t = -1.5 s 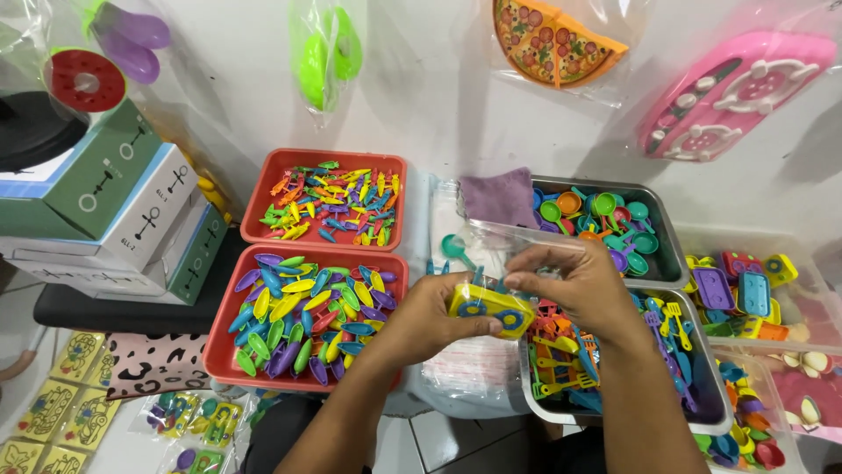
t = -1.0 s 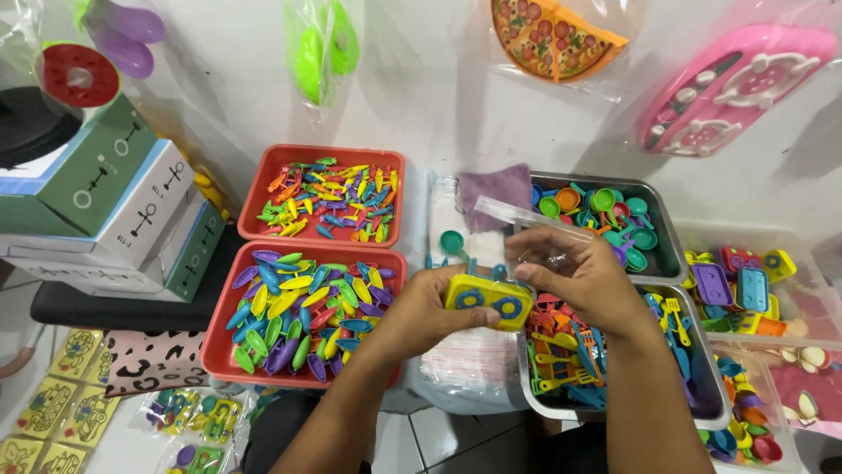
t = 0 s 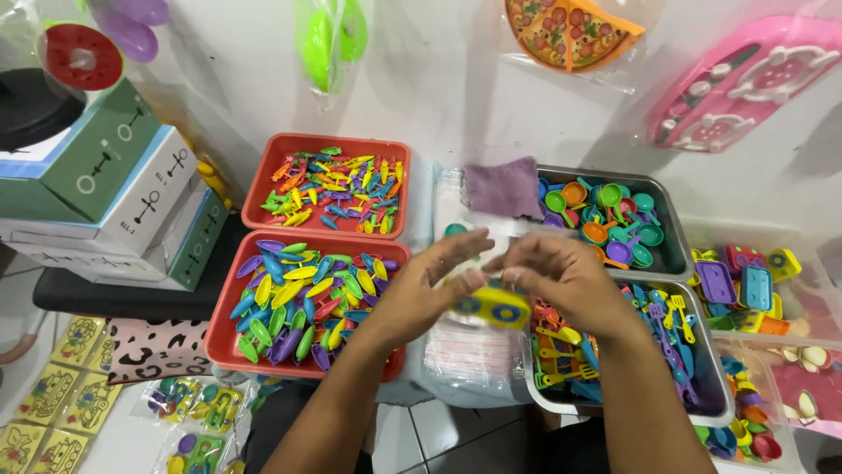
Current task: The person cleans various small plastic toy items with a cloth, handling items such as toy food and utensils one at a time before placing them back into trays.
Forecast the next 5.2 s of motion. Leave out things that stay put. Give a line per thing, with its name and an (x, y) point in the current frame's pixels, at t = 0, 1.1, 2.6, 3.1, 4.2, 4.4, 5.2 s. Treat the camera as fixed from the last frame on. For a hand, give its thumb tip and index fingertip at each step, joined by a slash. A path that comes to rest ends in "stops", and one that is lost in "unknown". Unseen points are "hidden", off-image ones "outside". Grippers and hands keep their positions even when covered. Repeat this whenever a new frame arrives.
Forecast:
clear zip bag: (492, 263) (456, 294) (483, 292) (494, 299) (496, 309) (493, 308) (515, 270)
yellow toy stove: (491, 307) (453, 371) (477, 359) (485, 358) (485, 358) (486, 359) (492, 337)
pair of yellow toy corn cobs: hidden (454, 297) (575, 220) (562, 245) (527, 273) (519, 278) (519, 244)
left hand: (482, 281)/(485, 237) (452, 240)/(455, 221) (487, 272)/(492, 258) (514, 290)/(515, 276) (523, 310)/(515, 294) (527, 311)/(523, 302) (505, 330)/(515, 314)
right hand: (508, 277)/(502, 272) (488, 307)/(461, 276) (590, 243)/(597, 225) (568, 256)/(574, 227) (534, 290)/(536, 269) (523, 293)/(521, 269) (543, 259)/(544, 248)

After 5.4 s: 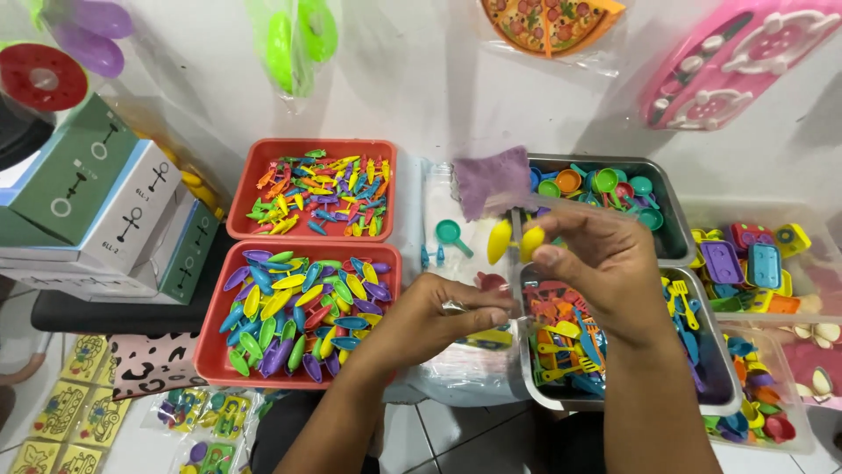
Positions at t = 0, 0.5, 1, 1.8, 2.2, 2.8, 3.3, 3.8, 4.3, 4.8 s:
clear zip bag: (510, 263) (521, 246) (530, 219) (535, 221) (519, 241) (516, 236) (518, 230) (502, 232) (489, 224) (446, 268)
yellow toy stove: (485, 337) (491, 337) (491, 335) (496, 312) (498, 313) (496, 309) (498, 292) (496, 289) (490, 274) (445, 350)
pair of yellow toy corn cobs: (514, 241) (496, 272) (491, 266) (492, 274) (489, 282) (484, 289) (488, 269) (487, 281) (476, 275) (436, 353)
left hand: (503, 323)/(512, 308) (510, 323)/(517, 307) (502, 320)/(514, 303) (496, 339)/(499, 308) (497, 342)/(501, 316) (495, 332)/(499, 297) (491, 320)/(495, 280) (492, 318)/(493, 285) (492, 319)/(472, 269) (438, 237)/(447, 213)
right hand: (537, 256)/(533, 233) (526, 254)/(522, 243) (529, 251)/(524, 221) (526, 260)/(519, 236) (505, 274)/(497, 254) (500, 283)/(499, 256) (506, 265)/(505, 238) (504, 262)/(499, 226) (492, 289)/(489, 224) (461, 362)/(440, 304)

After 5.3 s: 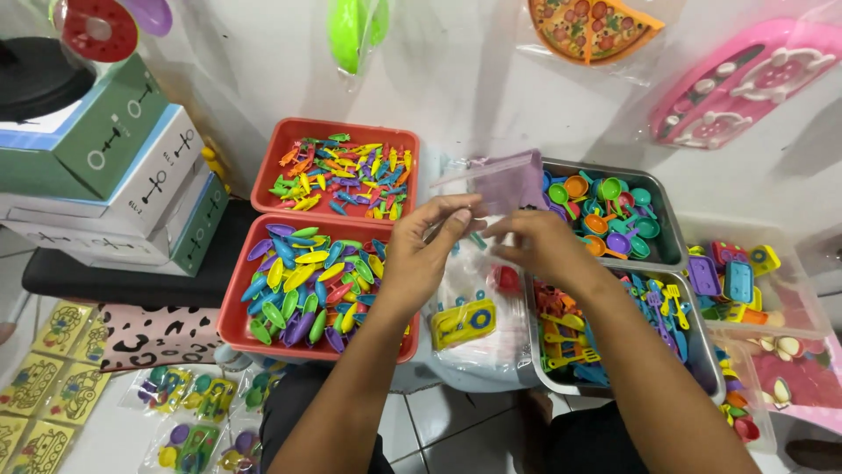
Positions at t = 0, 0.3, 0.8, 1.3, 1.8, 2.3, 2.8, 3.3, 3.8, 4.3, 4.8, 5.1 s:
clear zip bag: (471, 257) (463, 253) (464, 264) (489, 269) (493, 260) (483, 258) (490, 243) (567, 204) (572, 200) (559, 206) (535, 220) (539, 185)
yellow toy stove: (463, 323) (457, 322) (450, 326) (474, 324) (478, 322) (467, 318) (473, 310) (502, 289) (503, 294) (505, 296) (505, 296) (500, 288)
pair of yellow toy corn cobs: (454, 325) (447, 326) (444, 329) (467, 327) (470, 325) (461, 320) (465, 314) (486, 283) (488, 284) (489, 287) (488, 284) (484, 277)
pair of small blue toy pieces: hidden hidden (553, 179) (558, 205) (548, 222) (522, 210) (516, 241) (584, 223) (537, 270) (526, 274) (519, 274) (517, 278)
left hand: (468, 212)/(481, 198) (472, 220)/(483, 205) (467, 221)/(480, 206) (513, 253)/(519, 233) (509, 250)/(515, 229) (490, 228)/(499, 214) (491, 228)/(505, 202) (519, 319)/(525, 261) (511, 303)/(510, 271) (512, 303)/(511, 271) (514, 310)/(509, 271) (512, 296)/(508, 256)
right hand: (498, 257)/(487, 240) (482, 249)/(472, 239) (579, 186)/(564, 174) (572, 217)/(563, 203) (558, 228)/(552, 219) (500, 279)/(497, 249) (494, 286)/(493, 275) (542, 260)/(552, 250) (599, 216)/(585, 186) (535, 261)/(529, 241) (521, 266)/(521, 245) (524, 271)/(518, 240)

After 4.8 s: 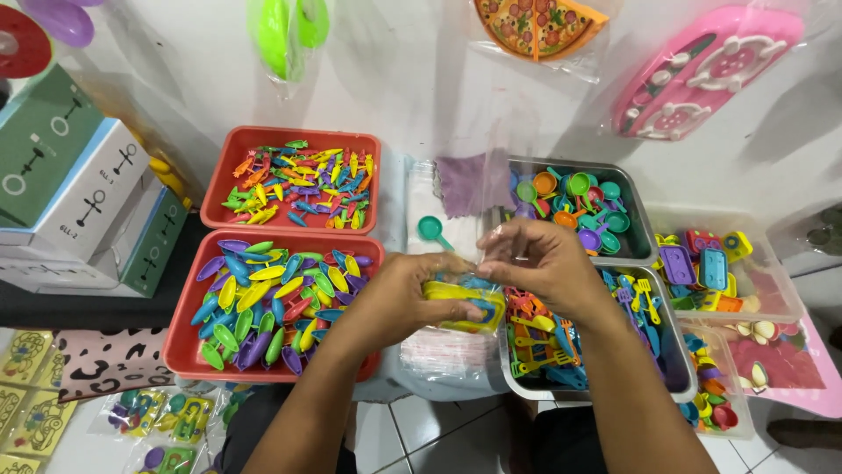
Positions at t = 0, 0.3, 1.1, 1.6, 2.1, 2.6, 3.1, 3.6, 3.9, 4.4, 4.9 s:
clear zip bag: (493, 224) (494, 188) (489, 179) (449, 233) (423, 245) (430, 249) (438, 250) (466, 288) (455, 275) (469, 286) (460, 293)
yellow toy stove: (464, 305) (459, 297) (458, 282) (442, 320) (424, 324) (427, 316) (429, 311) (466, 371) (451, 345) (464, 341) (458, 343)
pair of yellow toy corn cobs: (447, 294) (442, 286) (438, 273) (426, 319) (413, 327) (415, 320) (417, 319) (450, 376) (437, 349) (450, 344) (444, 348)
pair of small blue toy pieces: (475, 283) (473, 287) (469, 281) (445, 328) (433, 325) (434, 316) (433, 315) (474, 379) (455, 347) (468, 345) (462, 347)
red toy pot: (474, 289) (474, 289) (474, 289) (474, 289) (474, 289) (473, 284) (525, 289) (530, 281) (528, 225) (512, 215) (485, 244)
left hand: (473, 320)/(469, 279) (471, 305)/(468, 263) (470, 291)/(466, 252) (420, 226)/(433, 216) (411, 220)/(417, 193) (419, 221)/(433, 203) (431, 232)/(450, 213) (467, 264)/(480, 252) (452, 239)/(462, 230) (484, 262)/(487, 247) (476, 277)/(478, 259)
right hand: (482, 271)/(481, 250) (484, 278)/(477, 246) (483, 251)/(471, 244) (454, 326)/(444, 278) (475, 318)/(458, 283) (478, 279)/(462, 260) (525, 289)/(528, 273) (536, 284)/(542, 262) (539, 227)/(554, 211) (512, 220)/(533, 213) (491, 258)/(508, 249)

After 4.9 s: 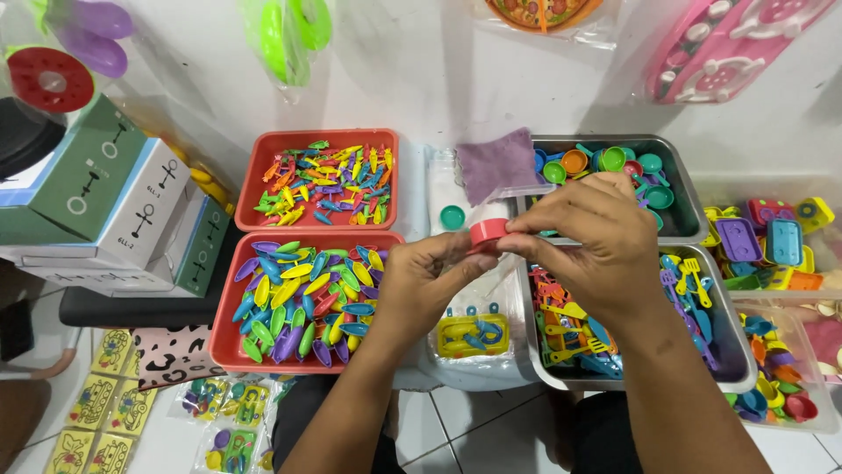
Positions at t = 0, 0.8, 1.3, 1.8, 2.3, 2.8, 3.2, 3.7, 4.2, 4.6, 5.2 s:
clear zip bag: (474, 283) (470, 276) (457, 275) (453, 271) (500, 240) (499, 228) (495, 217) (504, 171) (512, 182) (511, 194) (366, 142)
yellow toy stove: (472, 334) (471, 333) (459, 328) (458, 333) (485, 287) (501, 293) (492, 282) (483, 274) (472, 274) (471, 286) (408, 239)
pair of yellow toy corn cobs: (458, 340) (457, 338) (446, 335) (445, 339) hidden hidden hidden hidden hidden hidden (393, 249)
pair of small blue toy pieces: (476, 338) (473, 333) (466, 329) (469, 335) hidden hidden hidden (485, 282) (475, 282) (476, 294) (421, 240)
red toy pot: (489, 233) (450, 254) (437, 259) (445, 279) (489, 242) (491, 271) (464, 280) (468, 242) (468, 236) (465, 252) (375, 208)
left hand: (488, 266)/(491, 247) (440, 218)/(453, 196) (424, 211)/(449, 200) (431, 232)/(448, 202) (504, 301)/(502, 237) (502, 259)/(502, 236) (462, 236)/(478, 215) (480, 272)/(478, 239) (479, 267)/(470, 239) (476, 277)/(473, 240) (375, 208)/(374, 188)
right hand: (499, 247)/(516, 236) (484, 239)/(482, 235) (462, 283)/(455, 238) (469, 263)/(467, 256) (523, 239)/(525, 231) (509, 239)/(509, 235) (488, 273)/(481, 260) (494, 251)/(495, 210) (496, 231)/(500, 216) (499, 230)/(496, 214) (477, 232)/(479, 219)

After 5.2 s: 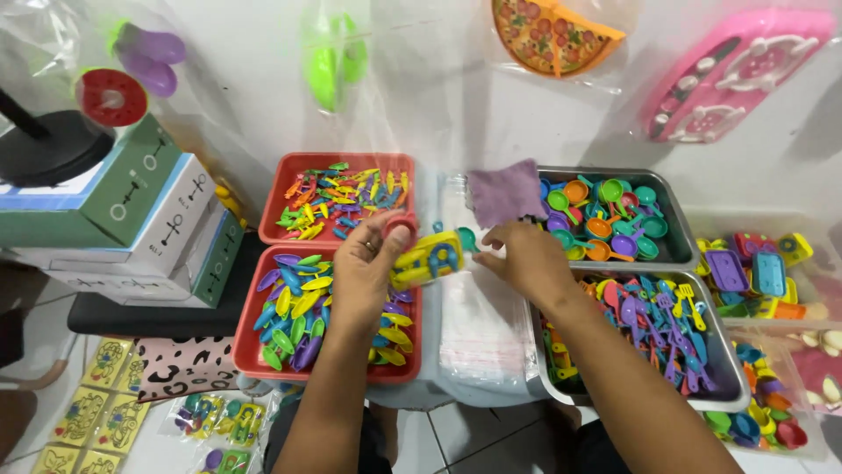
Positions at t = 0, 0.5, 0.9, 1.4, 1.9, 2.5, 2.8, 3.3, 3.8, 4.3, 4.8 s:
clear zip bag: (395, 171) (418, 186) (486, 194) (544, 249) (567, 246) (550, 248) (547, 252) (515, 213) (498, 202) (518, 214) (507, 217)
yellow toy stove: (426, 259) (446, 281) (477, 297) (510, 311) (508, 312) (505, 310) (506, 316) (496, 301) (495, 300) (494, 289) (488, 289)
pair of yellow toy corn cobs: (412, 267) (430, 285) hidden hidden hidden hidden hidden hidden hidden hidden hidden
pair of small blue toy pieces: (438, 261) (454, 285) (485, 302) hidden hidden hidden hidden hidden hidden hidden hidden
red toy pot: (399, 229) (429, 246) (451, 263) (482, 292) (484, 297) (482, 292) (482, 294) (464, 271) (465, 271) stops
teal toy frying pan: (466, 240) (501, 215) (586, 203) (742, 180) (750, 203) (685, 229) (569, 284) (531, 264) (509, 265) (525, 267) (517, 268)
left hand: (399, 229)/(398, 212) (440, 251)/(437, 227) (481, 274)/(475, 252) (506, 313)/(502, 286) (506, 319)/(507, 291) (503, 314)/(501, 286) (505, 315)/(509, 287) (496, 286)/(491, 249) (497, 285)/(492, 251) (476, 245)/(495, 237) (465, 241)/(480, 235)
right hand: (486, 258)/(487, 247) (541, 219)/(539, 206) (628, 205)/(623, 190) (726, 204)/(774, 196) (689, 212)/(706, 206) (642, 228)/(650, 204) (629, 241)/(612, 203) (537, 249)/(575, 196) (527, 267)/(528, 233) (536, 255)/(529, 251) (539, 253)/(530, 244)

